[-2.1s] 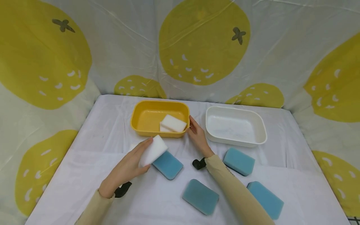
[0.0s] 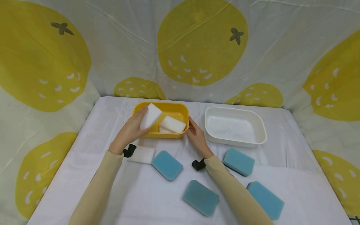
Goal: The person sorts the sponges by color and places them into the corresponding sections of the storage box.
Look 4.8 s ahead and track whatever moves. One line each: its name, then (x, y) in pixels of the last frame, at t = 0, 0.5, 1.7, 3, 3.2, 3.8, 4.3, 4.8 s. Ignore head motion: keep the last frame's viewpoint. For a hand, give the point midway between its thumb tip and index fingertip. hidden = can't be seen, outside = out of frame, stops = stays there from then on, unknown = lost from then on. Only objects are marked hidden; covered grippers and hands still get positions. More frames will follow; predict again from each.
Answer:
left hand: (151, 118) (151, 115) (153, 115) (153, 118) (152, 119) (150, 129) (141, 139) (136, 145)

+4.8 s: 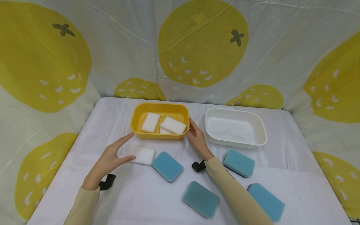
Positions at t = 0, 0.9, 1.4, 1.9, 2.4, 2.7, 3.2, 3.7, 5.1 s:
white sponge: (142, 156) (142, 156) (142, 156) (141, 156) (140, 152) (143, 148) (146, 140) (146, 131) (149, 118)
left hand: (137, 146) (136, 152) (137, 153) (138, 154) (137, 152) (139, 150) (142, 141) (142, 132) (146, 118)

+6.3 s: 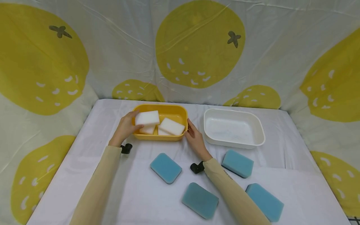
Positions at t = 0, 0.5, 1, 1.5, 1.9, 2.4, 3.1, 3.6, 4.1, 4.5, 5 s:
left hand: (144, 118) (145, 117) (148, 120) (153, 131) (156, 137) (159, 149) (160, 158) unknown
right hand: (190, 125) (190, 125) (190, 125) (191, 125) (193, 124) (199, 124) (216, 121) (236, 121) (252, 123) (264, 124) (272, 128)

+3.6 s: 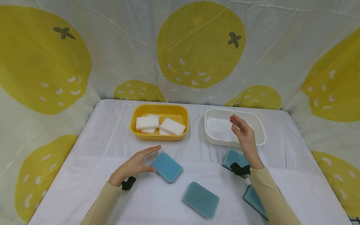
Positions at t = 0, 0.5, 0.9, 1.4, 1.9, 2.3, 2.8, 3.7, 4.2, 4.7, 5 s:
blue sponge: (167, 167) (167, 167) (167, 167) (167, 167) (167, 168) (167, 168) (168, 164) (182, 146) (191, 138) (198, 135) (203, 133)
right hand: (237, 120) (252, 123) (265, 124) (272, 127) (273, 132) (271, 135) stops

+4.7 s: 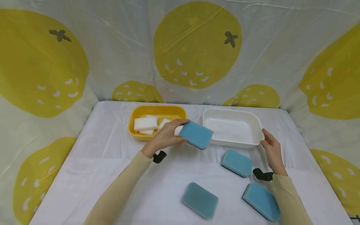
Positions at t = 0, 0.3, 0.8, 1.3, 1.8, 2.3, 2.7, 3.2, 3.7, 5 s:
blue sponge: (196, 135) (200, 133) (207, 132) (213, 130) (218, 129) (220, 128) (220, 128) (222, 128) (219, 132) (219, 132)
left hand: (192, 131) (196, 129) (203, 127) (210, 126) (215, 125) (217, 124) (218, 124) (220, 125) (220, 127) (225, 139)

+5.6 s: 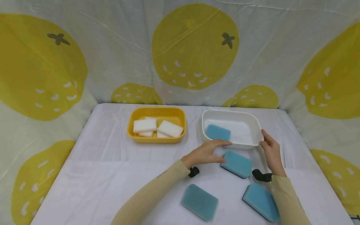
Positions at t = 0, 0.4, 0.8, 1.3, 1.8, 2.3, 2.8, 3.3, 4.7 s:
blue sponge: (236, 164) (236, 164) (236, 164) (237, 164) (236, 164) (235, 164) (239, 163) (236, 152) (225, 129)
left hand: (233, 154) (236, 157) (236, 159) (235, 159) (235, 159) (234, 159) (236, 157) (232, 148) (222, 127)

